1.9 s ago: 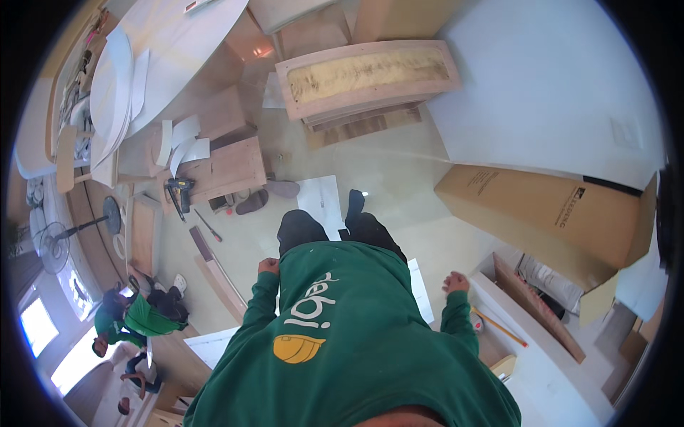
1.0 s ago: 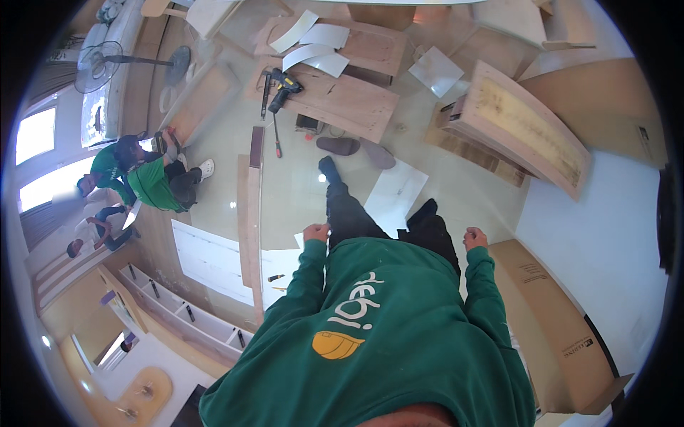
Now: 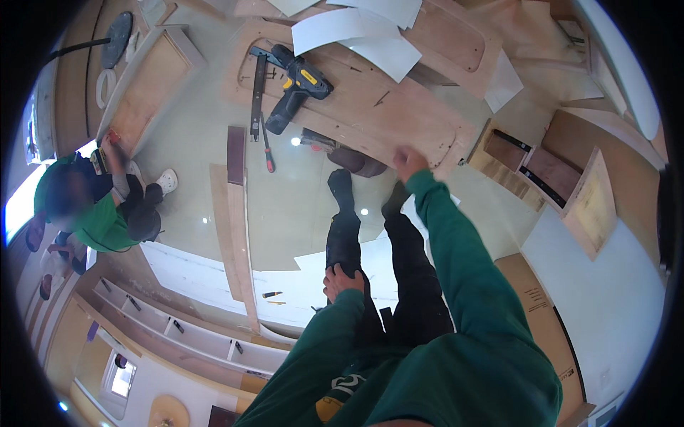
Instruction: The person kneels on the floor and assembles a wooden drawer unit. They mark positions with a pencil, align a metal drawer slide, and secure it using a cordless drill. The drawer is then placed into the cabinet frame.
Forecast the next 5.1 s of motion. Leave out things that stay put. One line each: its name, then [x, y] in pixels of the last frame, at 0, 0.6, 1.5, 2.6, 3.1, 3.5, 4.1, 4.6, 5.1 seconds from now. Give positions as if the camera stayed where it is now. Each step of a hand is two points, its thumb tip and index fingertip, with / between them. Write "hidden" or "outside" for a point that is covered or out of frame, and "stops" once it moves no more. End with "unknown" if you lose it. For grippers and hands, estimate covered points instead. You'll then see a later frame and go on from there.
white laminate sheets: [355, 30] [347, 18] outside [420, 95] [604, 206] [591, 211] stops
black and yellow cordless drill: [299, 84] [299, 84] [299, 84] [299, 84] [299, 84] [299, 84] [306, 79] [438, 12] [428, 18]
left hand: [357, 275]/[335, 267] [349, 270]/[331, 265] [346, 268]/[328, 264] [344, 267]/[327, 262] [344, 262]/[327, 254] [350, 266]/[335, 260] [352, 271]/[337, 268] stops
right hand: [394, 154]/[397, 151] [355, 65]/[350, 25] [375, 9]/outside [459, 135]/[459, 98] [591, 241]/[605, 229] [474, 172]/[477, 163] [284, 97]/[303, 100] [428, 26]/[449, 27] [259, 82]/[287, 53]

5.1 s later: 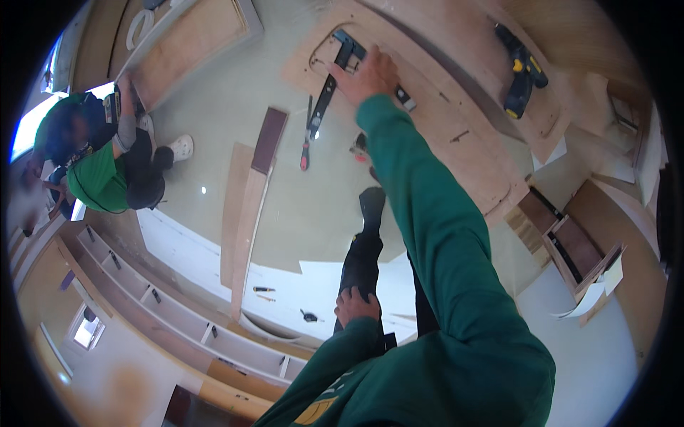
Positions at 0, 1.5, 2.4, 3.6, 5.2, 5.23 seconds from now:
black metal drawer slides: [336, 73] [390, 112] [356, 310] [358, 306] [357, 312] [356, 312]
left hand: [371, 296]/[354, 288] [369, 296]/[353, 292] [367, 303]/[365, 306] [364, 302]/[354, 299] stops
right hand: [334, 72]/[374, 52] [387, 130]/[396, 121] [455, 145]/[454, 136] [456, 111]/[456, 106] [478, 140]/[480, 135] [476, 142]/[478, 136]

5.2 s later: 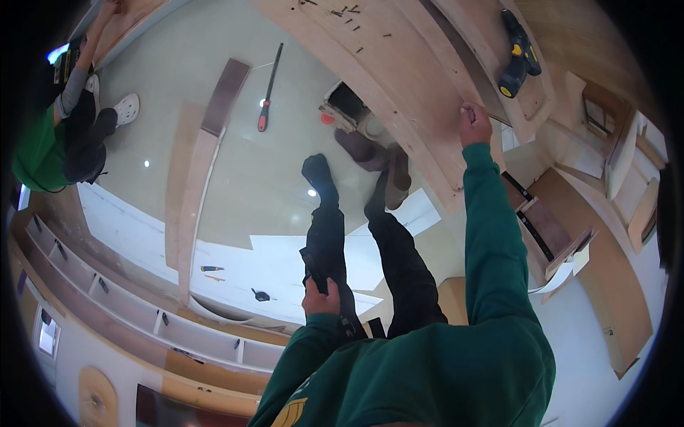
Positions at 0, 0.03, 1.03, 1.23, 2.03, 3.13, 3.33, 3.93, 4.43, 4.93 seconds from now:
black metal drawer slides: [323, 286] [321, 286] [319, 281] [320, 279] [319, 276] stops
handful of dark screws: [347, 16] [347, 16] [347, 16] [347, 16] [347, 16] [355, 40] [359, 34] [374, 67] [384, 69] [382, 72]
right hand: [461, 108]/[464, 104] [459, 110]/[462, 105] [460, 104]/[460, 103] [456, 78]/[449, 74] [368, 9]/[379, 12] [369, 38]/[355, 24] [383, 35]/[364, 15] [378, 70]/[375, 62] [387, 57]/[387, 55] [441, 6]/outside

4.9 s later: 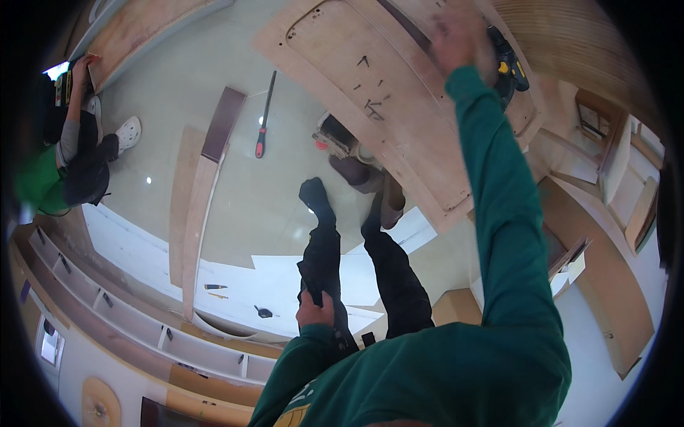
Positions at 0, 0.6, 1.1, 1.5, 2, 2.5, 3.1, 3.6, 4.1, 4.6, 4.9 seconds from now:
handful of dark screws: [372, 105] [368, 105] [371, 104] [370, 103] [462, 37] hidden hidden hidden [464, 27] stops
right hand: [428, 33]/[425, 22] [372, 124]/[358, 105] [372, 114]/[369, 110] [371, 113]/[367, 109] [463, 43]/[464, 37] [352, 108]/[342, 94] [385, 135]/[381, 131] [392, 128]/[388, 123] [457, 52]/[460, 47] [402, 133]/[402, 129] [423, 110]/[426, 107]

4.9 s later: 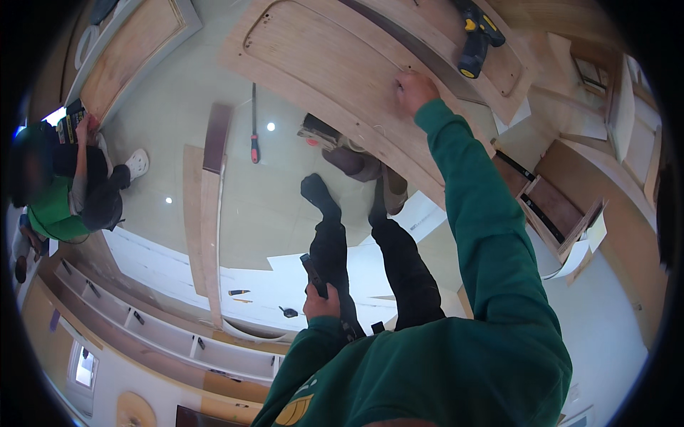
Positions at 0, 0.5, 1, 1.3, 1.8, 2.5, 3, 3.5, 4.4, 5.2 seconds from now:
black metal drawer slides: [322, 289] [322, 289] [323, 270] [382, 85] outside stops
small cardboard box of screws: [320, 131] [320, 131] [320, 131] [320, 131] [320, 131] [320, 131] [324, 127] [264, 130] [194, 80] [194, 80]
brown slipper: [351, 163] [351, 163] [351, 163] [351, 163] [351, 163] [351, 163] [351, 163] [343, 159] [414, 251] [452, 265]
brown slipper: [395, 191] [395, 191] [395, 191] [395, 191] [395, 191] [395, 191] [395, 191] [384, 173] [441, 224] [491, 222]
thin roll of clear tape: hidden hidden hidden hidden hidden [359, 142] [359, 142] [359, 142] [359, 142] [397, 198]
left hand: [330, 286]/[318, 284] [328, 284]/[317, 284] [330, 258]/[320, 259] [384, 68]/[370, 66] [348, 14]/[337, 15] [280, 256]/[276, 252] [310, 113]/[296, 104] [240, 117]/[236, 117] [197, 101]/[197, 103] [340, 80]/[343, 76]
right hand: [396, 87]/[399, 84] [412, 38]/[417, 32] [388, 143]/[390, 140] [399, 291]/[407, 276] [391, 288]/[403, 278] [378, 241]/[383, 236] [380, 194]/[385, 175] [367, 176]/[368, 168] [424, 244]/[433, 244] [385, 209]/[388, 204]

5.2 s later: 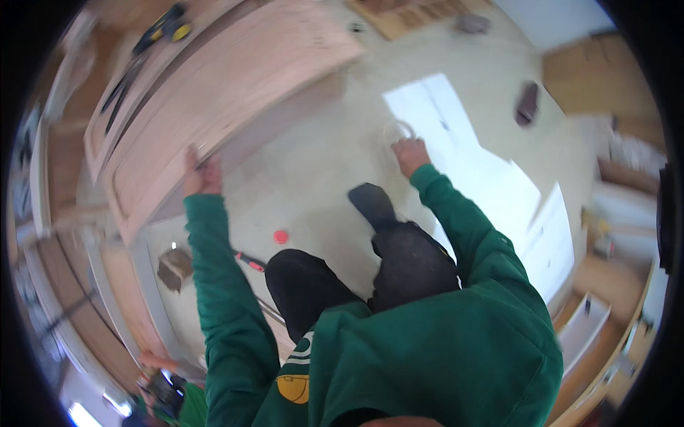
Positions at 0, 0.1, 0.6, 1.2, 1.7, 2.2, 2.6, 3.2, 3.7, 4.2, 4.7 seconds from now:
thin roll of clear tape: [398, 136] [436, 119] [477, 106] stops
yellow pencil: hidden hidden [431, 373] [431, 373] [428, 382] hidden hidden hidden hidden [418, 80] [166, 231]
wooden drawer with curved front: [219, 107] [219, 107] [219, 107] [219, 107] [219, 107] [219, 107] [219, 107] [256, 140] [251, 149] [257, 166] [244, 166]
left hand: [185, 151]/[194, 147] [186, 152]/[195, 147] [226, 165]/[243, 157] [221, 155]/[228, 151] [194, 174]/[202, 171] [198, 158]/[204, 153] [187, 145]/[193, 140] [247, 185]/[252, 182] [270, 190]/[271, 183] [228, 273]/[227, 271] [166, 265]/[177, 265]
right hand: [398, 154]/[393, 149] [440, 153]/[442, 138] [419, 378]/[421, 379] [380, 365]/[382, 366] [415, 376]/[424, 375] [417, 369]/[426, 372] [421, 367]/[422, 368] [432, 370]/[427, 364] [484, 327]/[482, 330] [426, 73]/[413, 88] [178, 219]/[179, 216]

